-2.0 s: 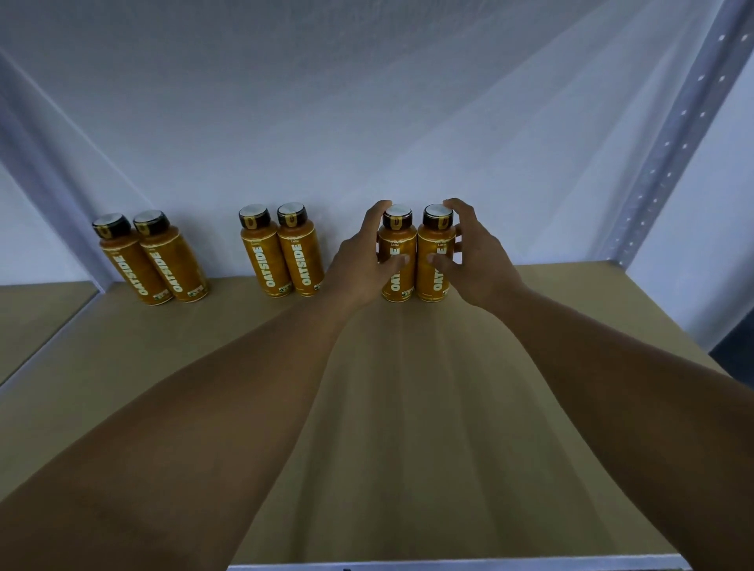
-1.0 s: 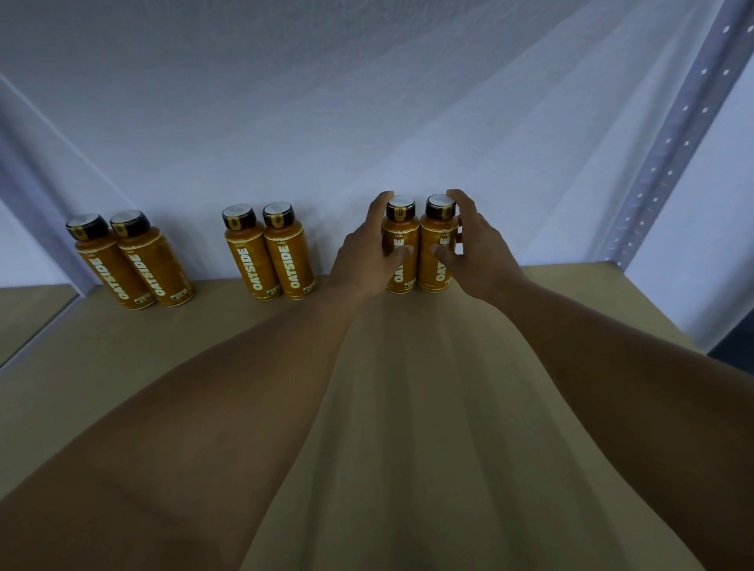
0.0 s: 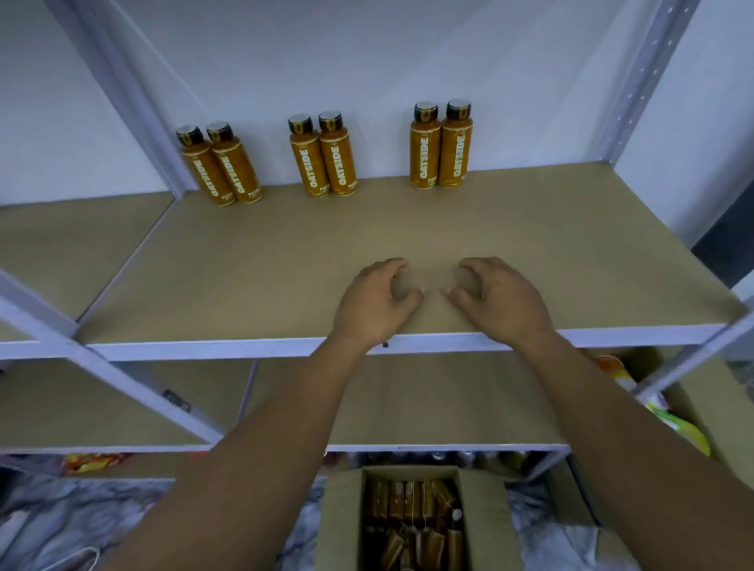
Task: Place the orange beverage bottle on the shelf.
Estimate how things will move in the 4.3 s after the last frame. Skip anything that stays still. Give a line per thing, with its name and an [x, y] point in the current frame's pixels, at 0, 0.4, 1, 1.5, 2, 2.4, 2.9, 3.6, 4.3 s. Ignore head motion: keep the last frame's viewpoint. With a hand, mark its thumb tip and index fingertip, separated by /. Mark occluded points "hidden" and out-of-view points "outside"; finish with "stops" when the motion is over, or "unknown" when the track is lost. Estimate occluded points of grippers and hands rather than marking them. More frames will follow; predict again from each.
orange Oatside bottle: [391, 550] [391, 550] [391, 550] [393, 548] [394, 549] [397, 545] [397, 544] [401, 525] [375, 457]
orange Oatside bottle: [432, 550] [432, 550] [432, 550] [426, 552] [428, 553] [425, 546] [426, 547] [435, 530] [472, 415]
left hand: [420, 289]/[406, 263] [400, 427]/[393, 379] [392, 538]/[382, 511] [398, 548]/[392, 516] [405, 549]/[401, 511] [400, 549]/[400, 515] [400, 551]/[396, 521] [412, 521]/[404, 490] [415, 387]/[384, 329]
right hand: [449, 288]/[460, 266] [434, 427]/[452, 381] [433, 536]/[444, 509] [423, 540]/[433, 514] [425, 544]/[430, 514] [424, 546]/[423, 515] [423, 546]/[427, 519] [427, 527]/[435, 497] [450, 372]/[480, 315]

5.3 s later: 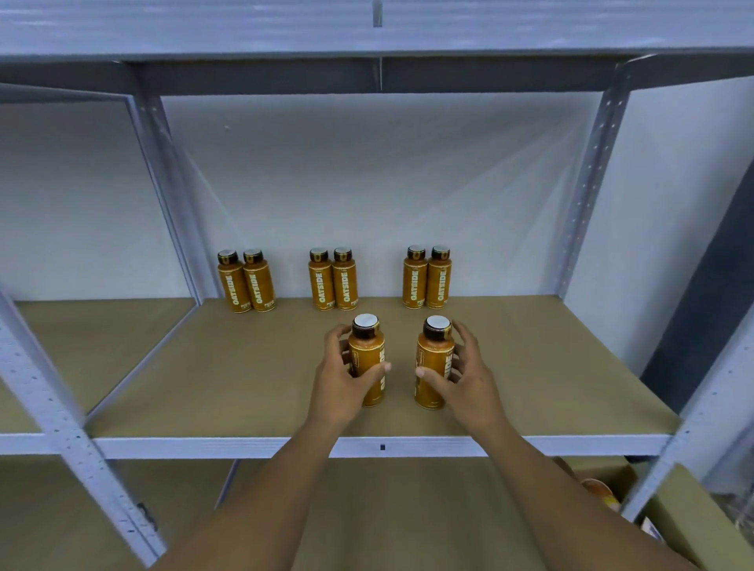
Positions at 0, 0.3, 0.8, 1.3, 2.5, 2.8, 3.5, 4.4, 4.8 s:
orange Oatside bottle: [368, 360] [371, 354] [375, 344] [374, 342] [383, 344] [383, 342] [399, 342] [497, 303] [503, 288]
orange Oatside bottle: [434, 363] [435, 354] [433, 345] [433, 344] [418, 343] [418, 343] [433, 343] [524, 303] [529, 288]
left hand: [388, 363]/[349, 321] [390, 361]/[350, 323] [387, 356]/[355, 324] [388, 363]/[347, 320] [395, 368]/[359, 322] [397, 357]/[360, 311] [409, 342]/[402, 293] [506, 301]/[495, 264] [511, 288]/[502, 254]
right hand: [416, 368]/[453, 317] [416, 364]/[449, 317] [417, 353]/[450, 317] [419, 366]/[448, 321] [410, 363]/[442, 320] [411, 355]/[443, 312] [427, 337]/[446, 297] [520, 300]/[535, 269] [525, 285]/[540, 256]

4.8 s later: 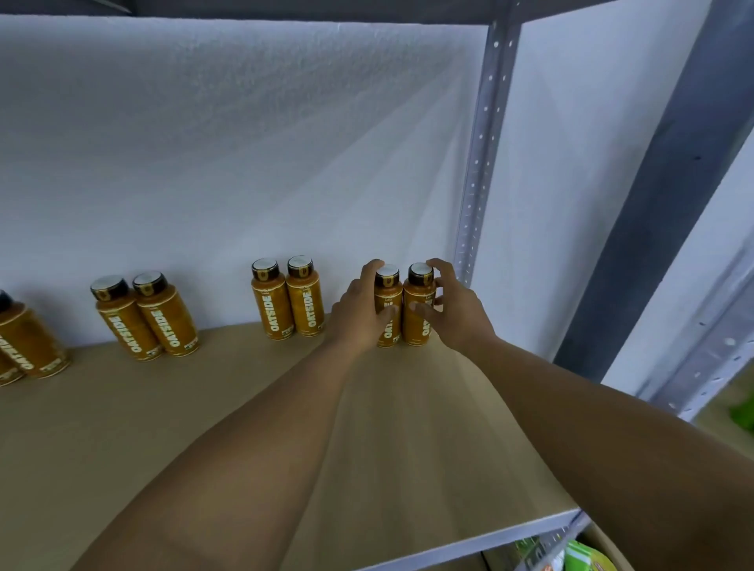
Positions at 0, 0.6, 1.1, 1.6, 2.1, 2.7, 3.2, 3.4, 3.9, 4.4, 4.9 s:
orange Oatside bottle: [388, 306] [392, 293] [391, 290] [392, 288] stops
orange Oatside bottle: [418, 304] [421, 289] [419, 286] stops
left hand: [395, 306]/[381, 261] [398, 292]/[384, 250] [398, 288]/[384, 246] [401, 285]/[385, 244] [402, 283]/[385, 244] [397, 283]/[379, 244] [388, 337]/[356, 299] [361, 385]/[340, 355] outside/[250, 543] outside outside
right hand: [412, 302]/[428, 261] [413, 285]/[430, 248] [422, 288]/[432, 246] [421, 284]/[433, 242] [421, 283]/[433, 241] [415, 282]/[427, 241] [415, 324]/[449, 291] [394, 365]/[415, 343] outside/[333, 539] outside outside

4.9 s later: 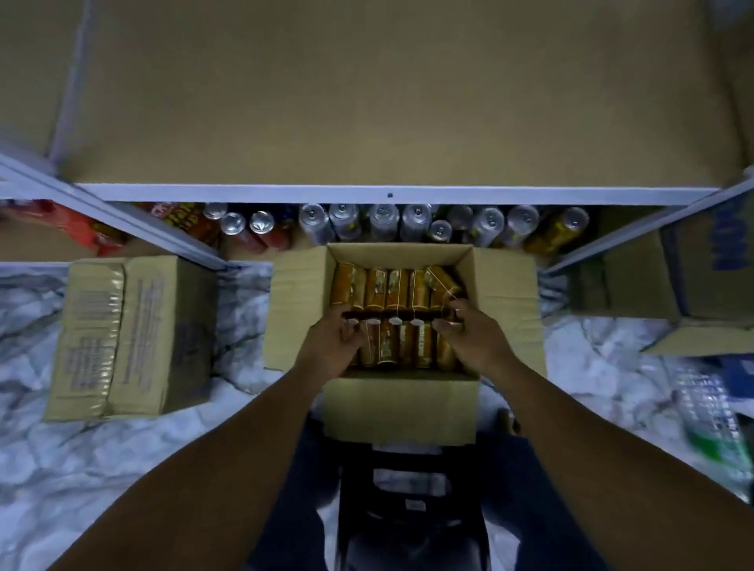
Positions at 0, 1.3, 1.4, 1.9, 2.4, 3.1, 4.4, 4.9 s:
orange Oatside bottle: [343, 286] [359, 288] [364, 289] [360, 286] [360, 285] hidden hidden hidden
orange Oatside bottle: [444, 287] [430, 288] [428, 289] [433, 286] [425, 282] hidden hidden hidden
left hand: [366, 327]/[351, 306] [370, 307]/[337, 280] [371, 308]/[343, 278] [375, 290]/[349, 273] [363, 273]/[347, 249] unknown
right hand: [431, 319]/[445, 302] [417, 303]/[442, 278] [418, 306]/[439, 278] [425, 289]/[453, 270] [426, 273]/[445, 243] unknown

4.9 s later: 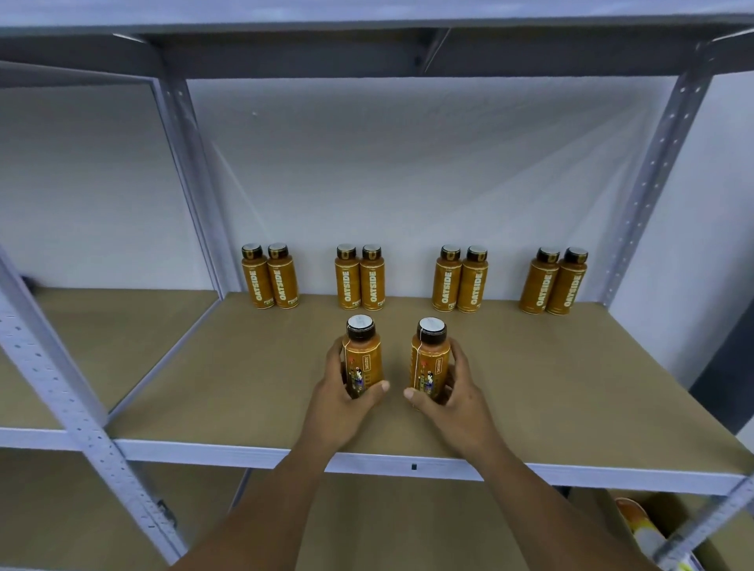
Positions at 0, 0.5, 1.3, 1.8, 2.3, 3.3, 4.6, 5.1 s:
orange Oatside bottle: [362, 359] [360, 358] [363, 358] [365, 358] [366, 356] [370, 358] [378, 358] [341, 358]
orange Oatside bottle: [429, 361] [429, 362] [430, 360] [428, 358] [427, 359] [425, 360] [418, 360] [377, 359]
left hand: [386, 382]/[347, 334] [377, 383]/[334, 334] [381, 382]/[331, 331] [384, 383]/[330, 331] [383, 384]/[331, 330] [381, 388]/[335, 331] [393, 381]/[354, 317] [353, 366]/[334, 304]
right hand: [406, 389]/[448, 335] [415, 395]/[449, 340] [408, 388]/[451, 339] [407, 387]/[451, 339] [411, 390]/[450, 340] [411, 389]/[451, 339] [403, 381]/[446, 328] [372, 362]/[393, 308]

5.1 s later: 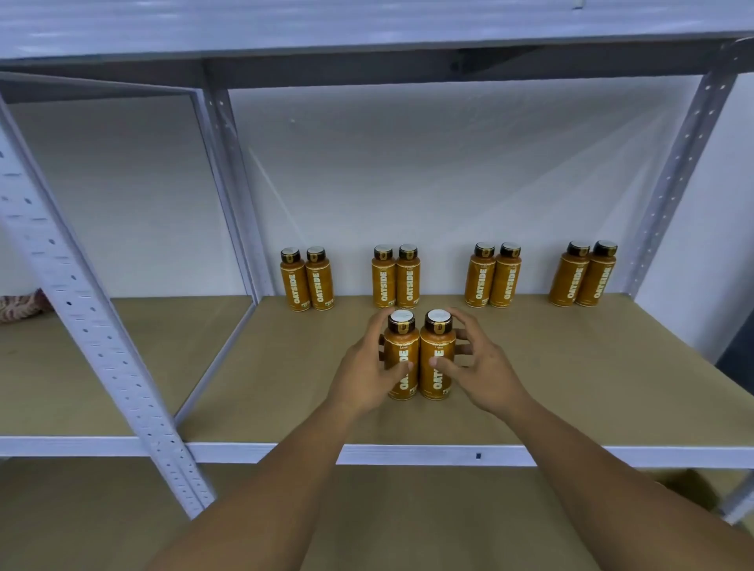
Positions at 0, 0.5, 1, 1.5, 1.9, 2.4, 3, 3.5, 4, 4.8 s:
orange Oatside bottle: [402, 354] [315, 341] [307, 327] [307, 324] [307, 322] [309, 322] [309, 322] [309, 322] hidden hidden
orange Oatside bottle: [437, 354] [347, 338] [337, 325] [337, 322] [337, 321] [339, 320] [339, 320] [339, 320] hidden hidden
left hand: [413, 362]/[391, 304] [326, 348]/[305, 295] [318, 334]/[296, 284] [317, 329]/[298, 281] [317, 329]/[298, 280] [311, 356]/[274, 310] [327, 403]/[320, 401] [390, 528]/[376, 486] outside outside
right hand: [432, 358]/[448, 305] [341, 341]/[355, 294] [332, 329]/[344, 286] [333, 325]/[346, 282] [333, 327]/[347, 283] [335, 343]/[372, 294] [351, 404]/[358, 388] [446, 548]/[439, 520] outside outside

